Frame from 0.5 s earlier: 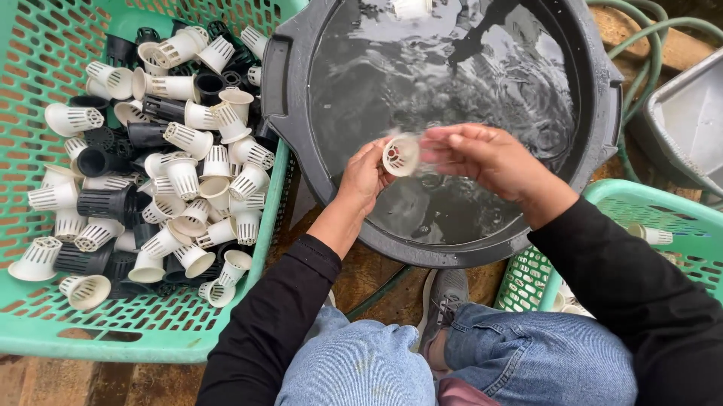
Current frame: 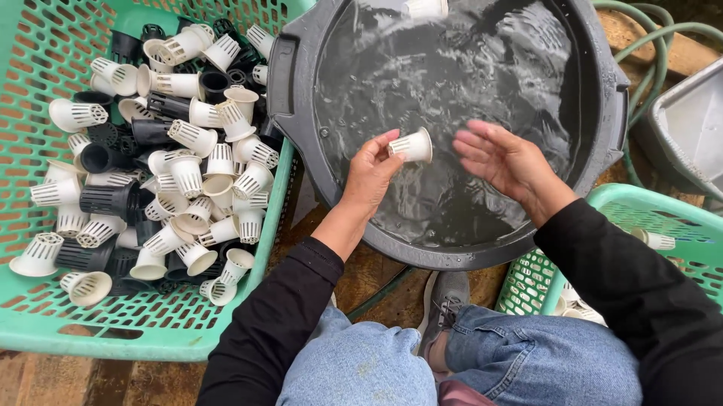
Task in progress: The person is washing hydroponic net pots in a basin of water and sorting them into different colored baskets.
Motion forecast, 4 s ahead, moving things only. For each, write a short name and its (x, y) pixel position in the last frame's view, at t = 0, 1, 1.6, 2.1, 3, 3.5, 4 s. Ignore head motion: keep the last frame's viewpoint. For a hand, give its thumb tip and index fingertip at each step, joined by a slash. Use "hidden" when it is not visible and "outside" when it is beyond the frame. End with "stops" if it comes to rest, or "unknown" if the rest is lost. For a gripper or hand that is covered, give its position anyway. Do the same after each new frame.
white slotted net pot: (411, 147) (409, 153) (418, 149) (384, 136) (438, 154) (461, 162) (430, 162)
white slotted net pot: (426, 8) (426, 8) (426, 8) (411, 9) (643, 222) (716, 289) (557, 216)
left hand: (402, 155)/(399, 132) (411, 171)/(417, 151) (423, 169)/(418, 139) (393, 166)/(370, 134) (473, 179)/(470, 91) (456, 179)/(454, 149) (437, 177)/(428, 136)
right hand: (490, 128)/(471, 123) (449, 155)/(460, 131) (484, 1)/outside (453, 25)/(460, 16) (539, 132)/(537, 131) (570, 179)/(573, 169) (508, 187)/(514, 181)

